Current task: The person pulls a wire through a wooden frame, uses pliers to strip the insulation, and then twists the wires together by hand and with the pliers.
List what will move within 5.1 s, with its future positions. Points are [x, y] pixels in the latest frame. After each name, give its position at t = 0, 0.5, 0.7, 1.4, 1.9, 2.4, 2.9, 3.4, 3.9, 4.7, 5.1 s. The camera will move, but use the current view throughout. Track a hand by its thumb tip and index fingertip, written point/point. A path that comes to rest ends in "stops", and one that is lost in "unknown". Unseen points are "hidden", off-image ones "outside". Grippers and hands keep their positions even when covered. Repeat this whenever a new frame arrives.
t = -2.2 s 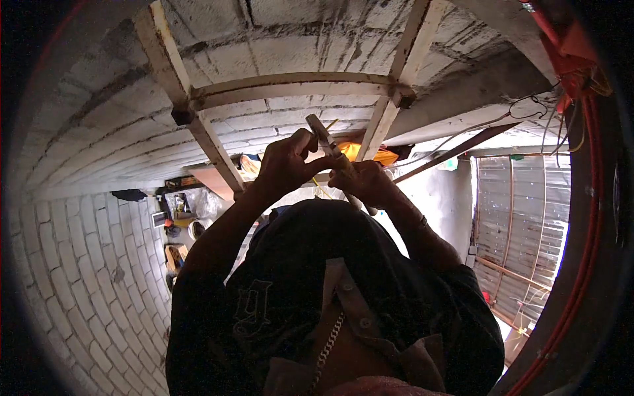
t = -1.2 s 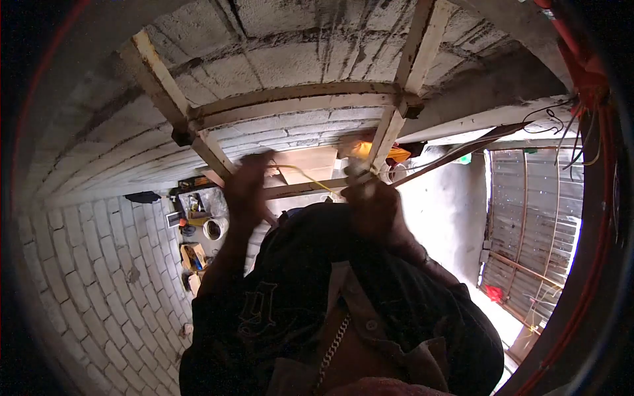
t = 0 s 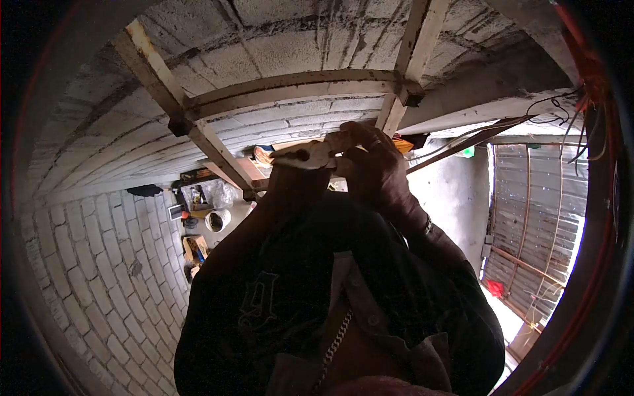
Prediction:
pliers with cream handles: [322, 153] [401, 120] [407, 129] [398, 160] [417, 164] [446, 194] [420, 207] [402, 209] [409, 206] [367, 189] [354, 191]
yellow insulated wire: [325, 181] [323, 181] [325, 171] [337, 168] [344, 167] hidden hidden hidden hidden hidden hidden
left hand: [324, 163]/[323, 158] [331, 155]/[324, 149] [349, 172]/[328, 155] [345, 168]/[339, 159] [357, 178]/[349, 165] [353, 201]/[345, 199] [336, 200]/[332, 197] [340, 208]/[336, 208] [350, 215]/[342, 207] [354, 209]/[348, 202] [360, 202]/[353, 196]
right hand: [343, 158]/[344, 142] [380, 147]/[387, 132] [388, 155]/[391, 149] [388, 177]/[390, 168] [415, 188]/[416, 182] [442, 205]/[435, 188] [417, 217]/[418, 222] [404, 234]/[402, 215] [405, 230]/[400, 222] [363, 204]/[364, 206] [359, 200]/[357, 205]

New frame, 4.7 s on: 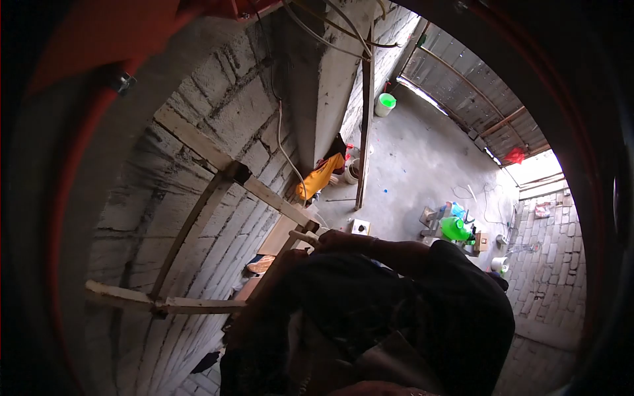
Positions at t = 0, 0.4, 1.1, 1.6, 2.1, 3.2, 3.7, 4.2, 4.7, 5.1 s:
yellow insulated wire: hidden hidden [309, 243] [315, 218] [314, 206] [331, 206] [338, 193] [328, 185] [322, 183] [322, 186]
white insulated wire: [281, 147] [281, 147] [281, 147] [281, 147] [281, 147] [281, 147] [281, 147] [292, 156] [291, 161] [291, 163]
left hand: [311, 261]/[304, 260] [305, 256]/[299, 255] [280, 200]/[293, 193] [279, 157]/[288, 145] [269, 132]/[266, 119] [292, 135]/[295, 126] [262, 113]/[258, 96] [278, 115]/[273, 101] [283, 109]/[274, 92] [280, 106]/[274, 92]
right hand: [315, 251]/[321, 249] [315, 248]/[320, 251] [303, 217]/[304, 228] [314, 168]/[301, 186] [323, 129]/[305, 155] [307, 155]/[289, 167] [319, 132]/[307, 138] [300, 102]/[293, 97] [285, 112]/[287, 95] [287, 115]/[288, 95]

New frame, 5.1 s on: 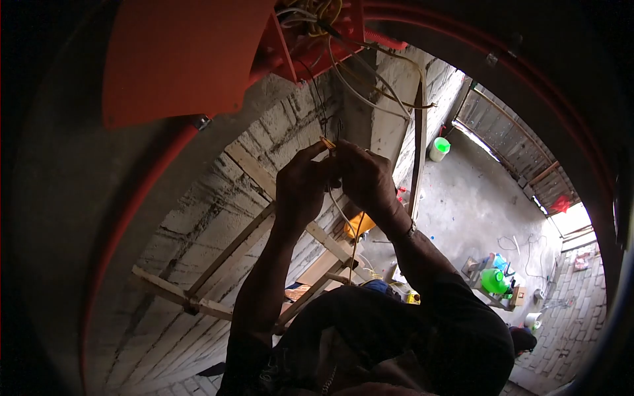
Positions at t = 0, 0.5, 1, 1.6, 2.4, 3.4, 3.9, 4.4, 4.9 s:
pliers with cream handles: [339, 279] [339, 279] [339, 279] [339, 279] [339, 279] [339, 279] [339, 279] [341, 288] [334, 292]
yellow insulated wire: [359, 230] [361, 234] [348, 251] [332, 242] [320, 246] [325, 247] [330, 246] [321, 245] [311, 246]
thin dark metal pull wire: [324, 117] [324, 117] [324, 124] [322, 125] [313, 105] [316, 125] [317, 124] [314, 123] [307, 131]
white insulated wire: [337, 206] [340, 205] [341, 218] [342, 235] [329, 232] [336, 239] [339, 237] [327, 236] [312, 241]
left hand: [331, 158]/[327, 144] [330, 159]/[328, 143] [333, 160]/[325, 153] [317, 162]/[329, 161] [316, 155]/[324, 162] [303, 165]/[324, 159] [310, 169]/[325, 165] [305, 169]/[323, 167] [302, 167]/[319, 167]
right hand: [336, 166]/[338, 149] [349, 176]/[344, 168] [330, 202]/[327, 181] [333, 211]/[330, 207] [329, 138]/[321, 125] [385, 235]/[383, 233] [369, 288]/[356, 282] [358, 286]/[343, 279] [352, 287]/[337, 288]

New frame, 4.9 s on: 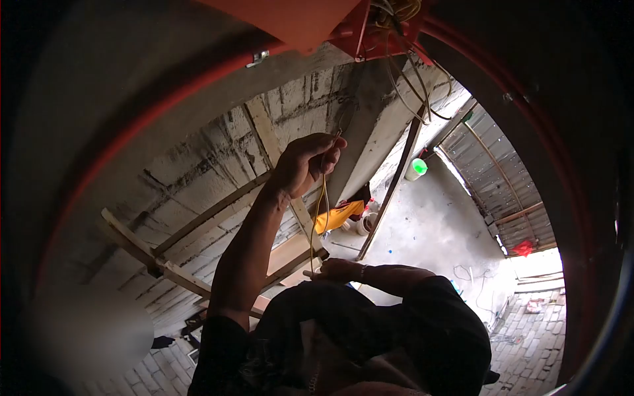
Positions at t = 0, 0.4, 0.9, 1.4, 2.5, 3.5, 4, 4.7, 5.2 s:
pliers with cream handles: [313, 275] [338, 272] [395, 246] [396, 257] [434, 204] [377, 178] [382, 156] [374, 152] [372, 149]
yellow insulated wire: [315, 218] [319, 209] [326, 212] [339, 211] [338, 206] [330, 220] [340, 218] [338, 213] [336, 212]
thin dark metal pull wire: [347, 104] [345, 106] [345, 100] [350, 99] [350, 103] [350, 101] [338, 105] [335, 105] [333, 103]
white insulated wire: [328, 208] [324, 209] [330, 211] [344, 215] hidden [339, 216] [344, 207] [342, 205] [339, 203]
left hand: [328, 136]/[341, 142] [334, 139]/[342, 143] [336, 136]/[345, 131] [338, 137]/[346, 136] [338, 141]/[348, 141] [331, 143]/[340, 154] [327, 144]/[337, 153] [322, 143]/[334, 150] [319, 142]/[330, 151]
right hand: [323, 277]/[308, 274] [345, 280]/[337, 273] [393, 258]/[388, 249] [357, 254]/[337, 257] [362, 246]/[323, 227] [349, 214]/[337, 193] [350, 195]/[337, 169] [352, 192]/[339, 167] [351, 191]/[340, 161]

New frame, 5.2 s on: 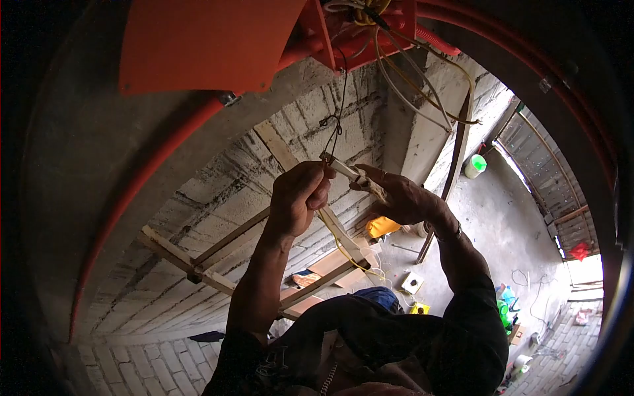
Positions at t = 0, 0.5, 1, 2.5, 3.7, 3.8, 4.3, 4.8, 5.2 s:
pliers with cream handles: [359, 178] [357, 177] [357, 177] [357, 182] [342, 176] [346, 177] [358, 222] [336, 217] [343, 218]
yellow insulated wire: [337, 241] [334, 240] [334, 242] [332, 244] [324, 237] [324, 235] [325, 219] hidden hidden
left hand: [316, 168]/[332, 175] [316, 168]/[332, 176] [317, 170]/[333, 178] [310, 173]/[327, 181] [299, 163]/[314, 171] [302, 162]/[317, 170] [315, 162]/[332, 169] [317, 168]/[332, 164] [320, 168]/[334, 169]
right hand: [371, 211]/[358, 180] [372, 204]/[359, 173] [370, 206]/[357, 182] [361, 213]/[357, 192] [344, 205]/[341, 188] [348, 203]/[348, 189] [377, 254]/[336, 237] [365, 236]/[307, 234] [376, 229]/[311, 253]

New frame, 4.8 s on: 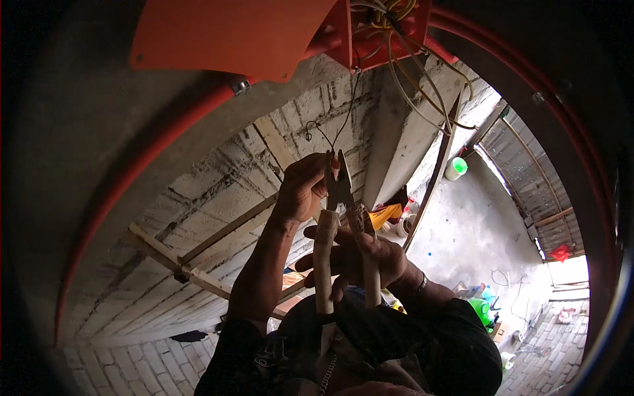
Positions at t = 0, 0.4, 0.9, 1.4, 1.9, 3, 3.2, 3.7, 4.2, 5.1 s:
pliers with cream handles: [343, 214] [350, 215] [352, 218] [360, 211] [355, 214] [346, 211] [347, 205] [350, 221] [351, 215] [347, 210]
yellow insulated wire: hidden hidden hidden [341, 203] hidden [344, 170] stops
thin dark metal pull wire: [345, 122] [346, 123] [349, 126] [354, 124] [353, 123] [355, 115] [355, 114] [357, 102] [352, 123] [353, 124]
left hand: [320, 164]/[335, 161] [323, 165]/[336, 166] [331, 168]/[339, 170] [324, 154]/[344, 158] [320, 153]/[323, 142] [340, 131]/[358, 140] [344, 127]/[362, 143] [371, 155]/[362, 146] [347, 156]/[344, 146] [333, 156]/[331, 139]
right hand: [374, 233]/[310, 231] [384, 225]/[316, 251] [384, 240]/[330, 258] [393, 231]/[329, 259] [378, 231]/[326, 254] [353, 230]/[318, 247] [356, 224]/[320, 238] [353, 220]/[324, 236] [364, 232]/[323, 244] [362, 231]/[315, 241]

